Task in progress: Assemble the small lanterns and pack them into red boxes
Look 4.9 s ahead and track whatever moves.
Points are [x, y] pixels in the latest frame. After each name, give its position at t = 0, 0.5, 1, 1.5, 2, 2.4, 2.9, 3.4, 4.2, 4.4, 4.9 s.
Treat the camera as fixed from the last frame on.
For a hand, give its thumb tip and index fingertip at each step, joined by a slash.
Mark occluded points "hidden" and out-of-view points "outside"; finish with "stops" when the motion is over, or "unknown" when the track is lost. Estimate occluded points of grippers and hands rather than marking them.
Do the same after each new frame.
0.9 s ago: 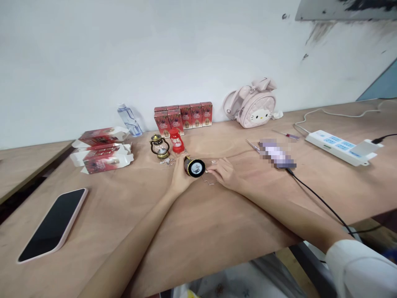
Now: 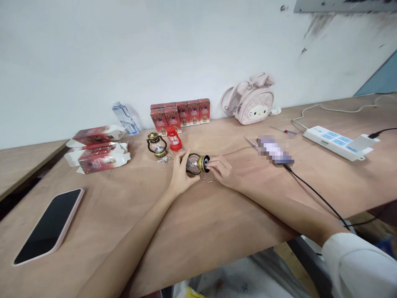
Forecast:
black and gold mini lantern: [197, 164] [196, 166] [198, 170] [197, 165] [193, 161] [197, 164] [200, 168] [200, 169] [191, 160] stops
left hand: [197, 174]/[193, 151] [191, 174]/[198, 161] [192, 177]/[199, 164] [188, 174]/[196, 161] [182, 171]/[191, 157] [185, 174]/[195, 160] [188, 176]/[199, 163] [188, 177]/[199, 164] [181, 171]/[190, 158] [181, 172]/[189, 157] [181, 171]/[185, 157]
right hand: [209, 168]/[206, 168] [208, 169]/[206, 169] [208, 170]/[206, 171] [219, 158]/[214, 156] [214, 167]/[208, 168] [215, 159]/[216, 156] [210, 167]/[209, 164] [210, 168]/[210, 168] [211, 164]/[207, 163] [207, 169]/[203, 168] [209, 152]/[211, 148]

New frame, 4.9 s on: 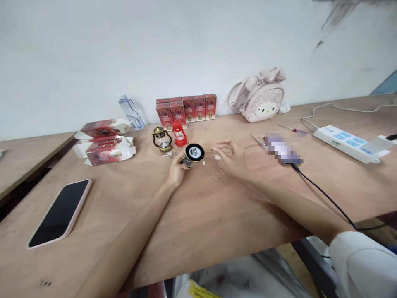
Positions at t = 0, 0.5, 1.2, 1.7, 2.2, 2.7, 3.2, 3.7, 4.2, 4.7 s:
white battery cover: [218, 157] [218, 157] [218, 157] [218, 157] [218, 157] [218, 157] [218, 157] [217, 155] [206, 141] [197, 149]
right hand: [214, 149]/[216, 144] [199, 152]/[200, 148] [198, 151]/[198, 152] [199, 151]/[199, 151] [199, 151]/[198, 150] [197, 155]/[197, 149] [197, 155]/[197, 151] [220, 158]/[212, 160] [206, 140]/[206, 137] [199, 150]/[200, 151]

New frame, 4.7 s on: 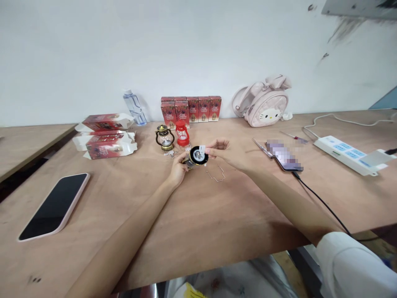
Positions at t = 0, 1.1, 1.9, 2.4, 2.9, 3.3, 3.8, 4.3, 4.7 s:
left hand: [186, 168]/[193, 154] [186, 167]/[193, 154] [186, 168]/[194, 154] [186, 168]/[194, 154] [186, 168]/[194, 154] [187, 168]/[194, 154] [203, 169]/[196, 150] stops
right hand: [204, 151]/[205, 152] [204, 163]/[208, 166] [202, 161]/[203, 162] [201, 161]/[203, 161] [201, 159]/[203, 160] [198, 159]/[198, 150] [203, 155]/[206, 144] [209, 152]/[208, 147] [212, 158]/[211, 150]

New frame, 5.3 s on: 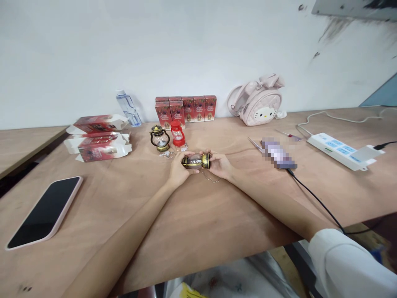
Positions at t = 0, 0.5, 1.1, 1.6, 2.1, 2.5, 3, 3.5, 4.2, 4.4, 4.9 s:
black and gold mini lantern: [196, 161] [196, 160] [194, 158] [179, 149] [182, 151] [183, 151] stops
white battery cover: hidden hidden [206, 156] [178, 139] [181, 144] [183, 145] [185, 146] stops
left hand: [198, 171]/[194, 155] [197, 171]/[194, 156] [196, 166]/[191, 153] [189, 154]/[184, 149] [193, 158]/[185, 150] stops
right hand: [210, 161]/[208, 151] [210, 162]/[209, 153] [212, 154]/[208, 149] [200, 166]/[201, 164] [204, 165]/[202, 167] [200, 167]/[200, 166] [201, 166]/[201, 167] [199, 168]/[203, 165] [202, 165]/[202, 165] [204, 166]/[202, 168] [204, 168]/[200, 168]

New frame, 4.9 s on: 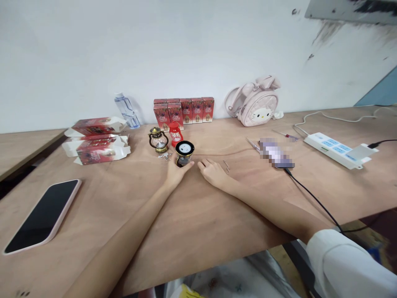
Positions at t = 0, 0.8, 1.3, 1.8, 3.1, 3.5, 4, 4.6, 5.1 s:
black and gold mini lantern: [184, 153] [188, 158] [189, 160] [189, 160] [189, 156] [188, 155] [197, 163] [200, 166] [198, 164]
white battery cover: [185, 148] [190, 155] [192, 157] [192, 157] hidden hidden hidden hidden hidden
thin wire lantern handle: [226, 166] [226, 166] hidden hidden hidden [217, 164] [216, 163] [220, 160] [216, 161]
tiny white plastic piece: hidden [201, 144] [193, 151] [195, 156] hidden hidden hidden hidden hidden
left hand: [194, 161]/[185, 150] [191, 167]/[188, 154] [192, 170]/[191, 154] [192, 170]/[191, 155] [186, 155]/[186, 150] [184, 153]/[185, 151] [198, 162]/[198, 158] [202, 174]/[195, 161] [199, 166]/[192, 161]
right hand: [203, 169]/[199, 169] [201, 144]/[207, 142] [196, 151]/[196, 152] [197, 157]/[194, 160] [205, 173]/[200, 165] [219, 165]/[220, 168] [221, 155]/[219, 159] [227, 151]/[225, 151] [222, 155]/[222, 159]

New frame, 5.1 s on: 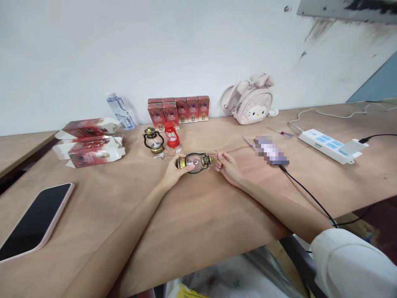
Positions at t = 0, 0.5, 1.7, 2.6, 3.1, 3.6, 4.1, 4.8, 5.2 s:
black and gold mini lantern: [194, 163] [195, 163] [195, 166] [193, 164] [191, 163] [190, 158] [191, 158] [204, 169] [205, 174]
thin wire lantern handle: [212, 160] [212, 161] [211, 166] [209, 165] [208, 162] [208, 156] [206, 155] [204, 165] [205, 169]
left hand: [196, 165]/[188, 161] [195, 166]/[189, 161] [194, 168]/[189, 163] [192, 168]/[186, 160] [189, 165]/[184, 158] [191, 162]/[181, 156] [195, 163]/[183, 157] [210, 179]/[205, 163] [208, 183]/[207, 172]
right hand: [218, 153]/[218, 158] [216, 155]/[218, 161] [212, 159]/[213, 164] [209, 157]/[211, 161] [207, 156]/[203, 156] [214, 153]/[211, 156] [206, 168]/[212, 150] [210, 164]/[208, 157] [208, 167]/[204, 160]

